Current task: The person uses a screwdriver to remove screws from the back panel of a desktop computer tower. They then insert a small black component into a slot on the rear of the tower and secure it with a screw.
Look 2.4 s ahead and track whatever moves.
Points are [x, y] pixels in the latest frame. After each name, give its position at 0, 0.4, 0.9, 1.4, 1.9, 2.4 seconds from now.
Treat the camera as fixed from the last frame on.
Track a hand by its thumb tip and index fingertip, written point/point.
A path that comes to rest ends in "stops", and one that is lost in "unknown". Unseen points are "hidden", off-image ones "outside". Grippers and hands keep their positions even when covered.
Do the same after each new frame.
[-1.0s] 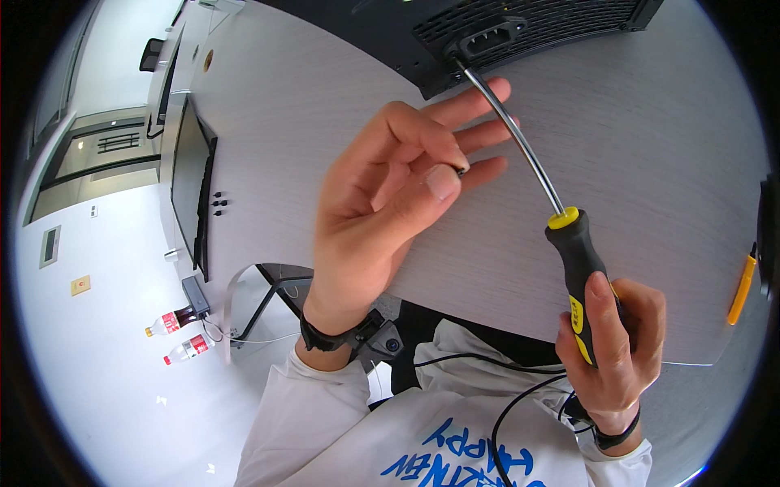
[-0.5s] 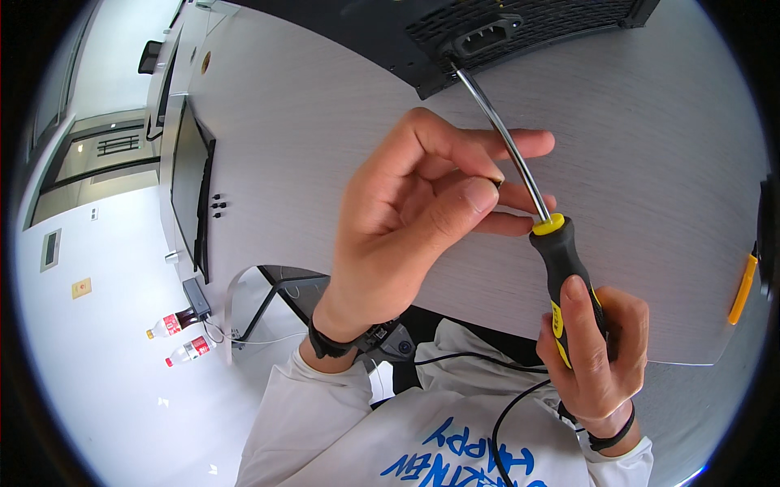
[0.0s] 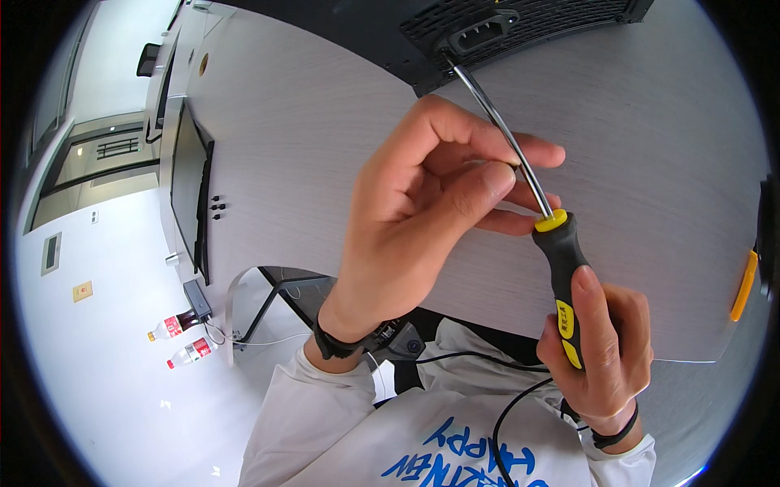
black and yellow screwdriver: [556, 234] [553, 235] [545, 239] [529, 234] [523, 226] [680, 211]
small black screw: [513, 168] [512, 151] [502, 147] [486, 147] [493, 178] hidden
left hand: [492, 153]/[502, 145] [491, 138]/[503, 130] [472, 137]/[494, 126] [463, 145]/[475, 128] [464, 166]/[484, 157] [307, 138]/[309, 134]
right hand: [552, 310]/[560, 272] [548, 318]/[560, 274] [520, 352]/[555, 284] [517, 343]/[533, 284] [532, 320]/[505, 303] [659, 291]/[665, 257]

